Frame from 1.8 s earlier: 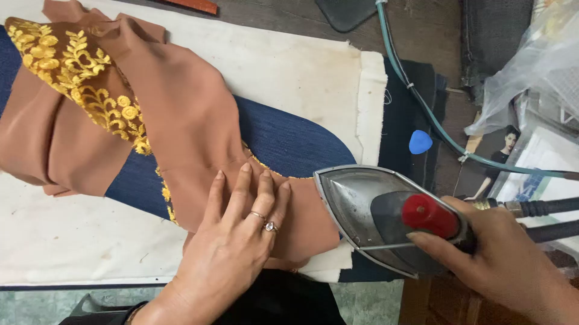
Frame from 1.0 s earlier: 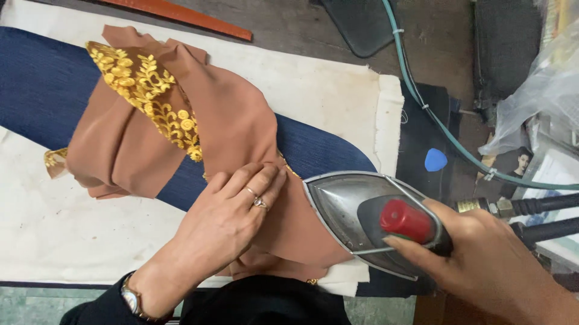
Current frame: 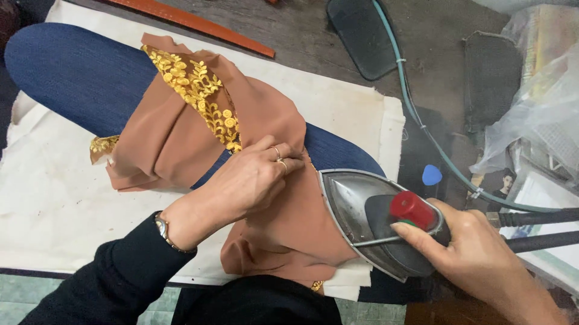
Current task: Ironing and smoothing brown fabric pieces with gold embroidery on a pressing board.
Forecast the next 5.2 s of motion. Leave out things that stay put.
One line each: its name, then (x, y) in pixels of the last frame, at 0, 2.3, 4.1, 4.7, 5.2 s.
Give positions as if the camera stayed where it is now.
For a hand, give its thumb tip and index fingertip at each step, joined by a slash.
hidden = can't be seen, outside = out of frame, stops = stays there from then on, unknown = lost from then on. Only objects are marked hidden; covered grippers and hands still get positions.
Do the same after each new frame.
steam iron with red knob: (387, 221) (414, 227) (374, 81) stops
brown garment with gold embroidery: (231, 149) (248, 154) (248, 154) (254, 158) (226, 184)
right hand: (400, 227)/(408, 225) (429, 224)/(432, 220) (402, 118)/(403, 112) (358, 206)/(364, 200) (386, 242)/(392, 238)

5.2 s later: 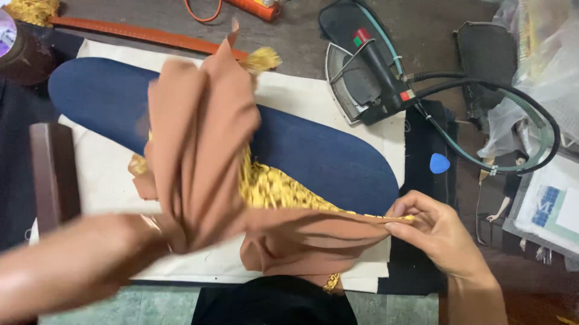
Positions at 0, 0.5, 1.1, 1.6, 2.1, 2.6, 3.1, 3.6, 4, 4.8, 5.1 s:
brown garment with gold embroidery: (235, 185) (260, 205) (248, 237) (246, 242) (242, 221) (270, 186) (285, 202) (294, 204) (270, 192) (246, 145) (245, 145)
left hand: (166, 247)/(172, 240) (250, 121)/(238, 105) (219, 252)/(217, 237) (169, 303)/(186, 293) (232, 164)/(228, 143) (275, 102)/(284, 94) (280, 175)/(267, 155) (225, 170)/(229, 174) (265, 128)/(264, 110) (331, 171)/(335, 157) (327, 165)/(332, 156)
right hand: (389, 223)/(394, 220) (388, 229)/(385, 219) (370, 213)/(369, 210) (397, 245)/(393, 242) (411, 192)/(411, 190) (400, 152)/(399, 151) (417, 153)/(416, 151) (419, 158)/(417, 157) (397, 144)/(405, 145) (387, 150)/(377, 149) (385, 155)/(370, 149)

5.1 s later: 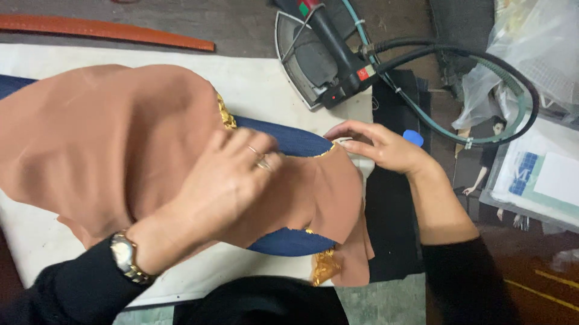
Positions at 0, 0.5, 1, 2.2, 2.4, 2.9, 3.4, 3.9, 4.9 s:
brown garment with gold embroidery: (181, 149) (187, 159) (185, 153) (200, 184) (203, 188) (172, 152) (174, 157) (172, 156) (173, 136)
left hand: (269, 170)/(276, 157) (306, 223)/(297, 228) (272, 196)/(281, 191) (272, 173)/(260, 175) (265, 171)/(247, 168) (259, 134)/(258, 130) (257, 172)/(262, 159) (141, 208)/(75, 170) (238, 175)/(262, 147)
right hand: (343, 145)/(328, 137) (342, 143)/(334, 139) (350, 143)/(345, 131) (325, 174)/(322, 163) (325, 174)/(320, 162) (327, 163)/(327, 155) (317, 207)/(309, 190) (267, 223)/(261, 176) (295, 211)/(296, 163)

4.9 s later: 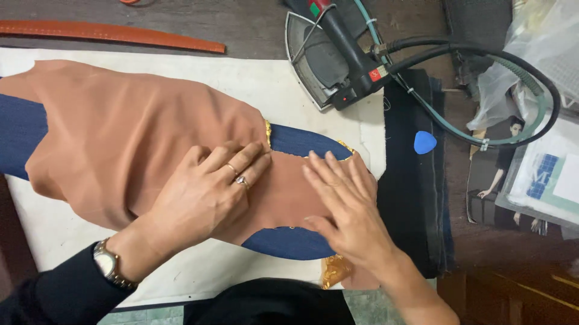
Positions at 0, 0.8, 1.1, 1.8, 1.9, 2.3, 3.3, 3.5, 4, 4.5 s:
steam iron with red knob: (331, 57) (331, 57) (331, 57) (327, 54) (327, 55) (384, 50) (390, 180) (367, 184) (344, 174) (360, 176)
brown garment with gold embroidery: (181, 144) (186, 152) (189, 150) (175, 142) (176, 144) (175, 148) (172, 147) (171, 145) (159, 144) (161, 150)
left hand: (245, 182)/(268, 154) (276, 203)/(287, 169) (275, 204)/(288, 167) (289, 204)/(302, 156) (287, 204)/(300, 155) (287, 203)/(289, 153) (267, 199)/(277, 161) (265, 200)/(277, 160) (251, 179)/(252, 141) (235, 188)/(251, 150)
right hand: (302, 218)/(302, 170) (337, 213)/(331, 172) (338, 207)/(327, 171) (315, 25)/(324, 36) (311, 16)/(320, 35) (386, 2)/(418, 54) (418, 190)/(419, 183) (388, 190)/(392, 188) (353, 174)/(377, 175) (365, 171)/(387, 177)

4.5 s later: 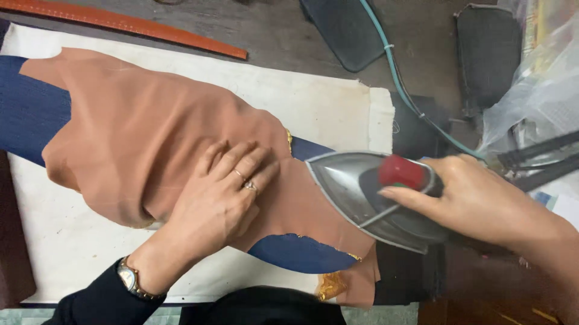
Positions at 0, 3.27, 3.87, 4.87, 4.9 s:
steam iron with red knob: (380, 197) (355, 64) stops
brown garment with gold embroidery: (185, 149) (213, 166) (237, 183) (267, 254) (266, 256)
dark wooden tailor's clapper: (13, 233) outside outside stops
left hand: (254, 194)/(275, 159) outside (288, 138)/(302, 136) (206, 291)/(234, 214) (190, 267)/(231, 215)
right hand: (385, 192)/(404, 200) (372, 246)/(372, 223) (356, 190)/(355, 169) (450, 276)/(453, 273) (447, 275)/(448, 273)

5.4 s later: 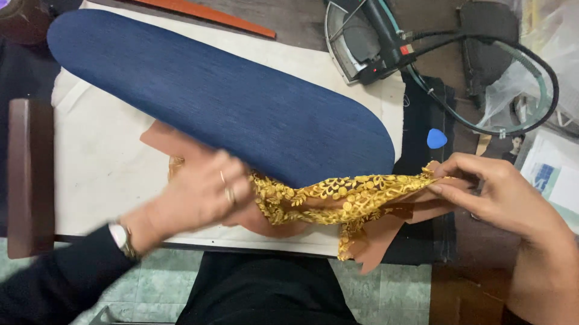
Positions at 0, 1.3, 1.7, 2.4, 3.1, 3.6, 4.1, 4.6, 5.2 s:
brown garment with gold embroidery: (303, 199) (296, 275) (295, 185) (269, 121) (271, 123) (277, 118) (280, 112) (283, 136) (283, 118)
right hand: (436, 188)/(437, 185) (492, 241)/(511, 243) (405, 144)/(398, 144) (394, 109)/(374, 105) (371, 103)/(360, 103) (372, 131)/(367, 106) (347, 147)/(355, 109) (336, 155)/(347, 115) (329, 162)/(339, 119)

